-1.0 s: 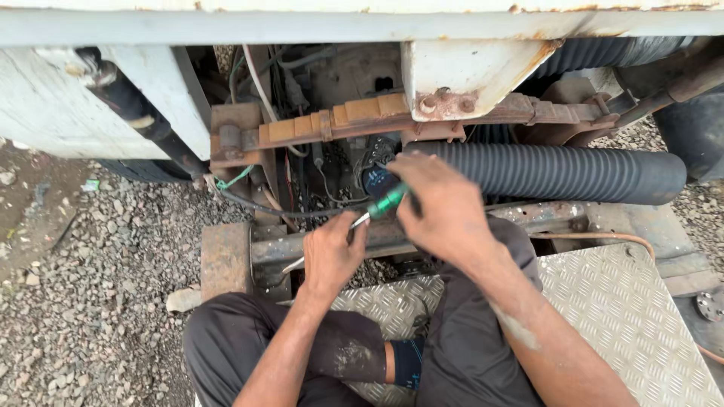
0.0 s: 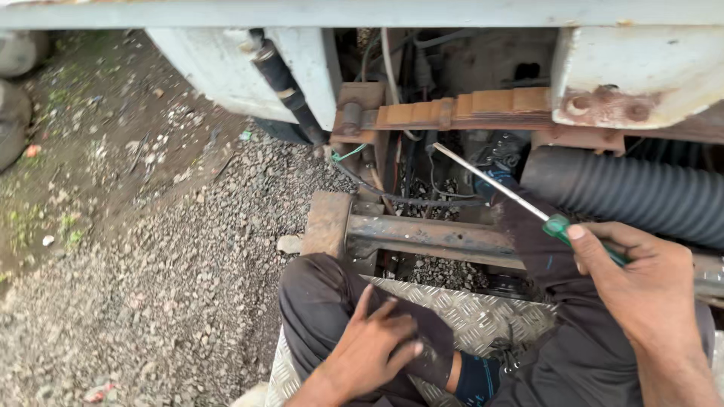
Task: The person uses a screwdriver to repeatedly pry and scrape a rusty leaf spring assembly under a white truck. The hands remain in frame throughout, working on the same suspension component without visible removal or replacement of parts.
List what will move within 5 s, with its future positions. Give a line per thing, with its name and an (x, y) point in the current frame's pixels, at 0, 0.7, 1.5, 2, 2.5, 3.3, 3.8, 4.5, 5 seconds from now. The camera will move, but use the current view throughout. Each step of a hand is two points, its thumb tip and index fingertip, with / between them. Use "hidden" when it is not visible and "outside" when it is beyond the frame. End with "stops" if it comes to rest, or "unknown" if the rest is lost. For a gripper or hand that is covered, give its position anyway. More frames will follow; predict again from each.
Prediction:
green-handled screwdriver: (539, 214) (536, 214) (541, 215) (561, 206) (564, 195) (528, 202) (530, 201) (533, 192) (532, 168)
left hand: (419, 353)/(412, 333) (497, 332)/(473, 323) unknown
right hand: (573, 231)/(571, 232) (577, 237)/(574, 239) (580, 237)/(574, 241) (598, 230)/(592, 232) (598, 229)/(612, 218) (525, 260)/(534, 234) (529, 240)/(528, 219) (530, 222)/(528, 210) (527, 207)/(529, 196)

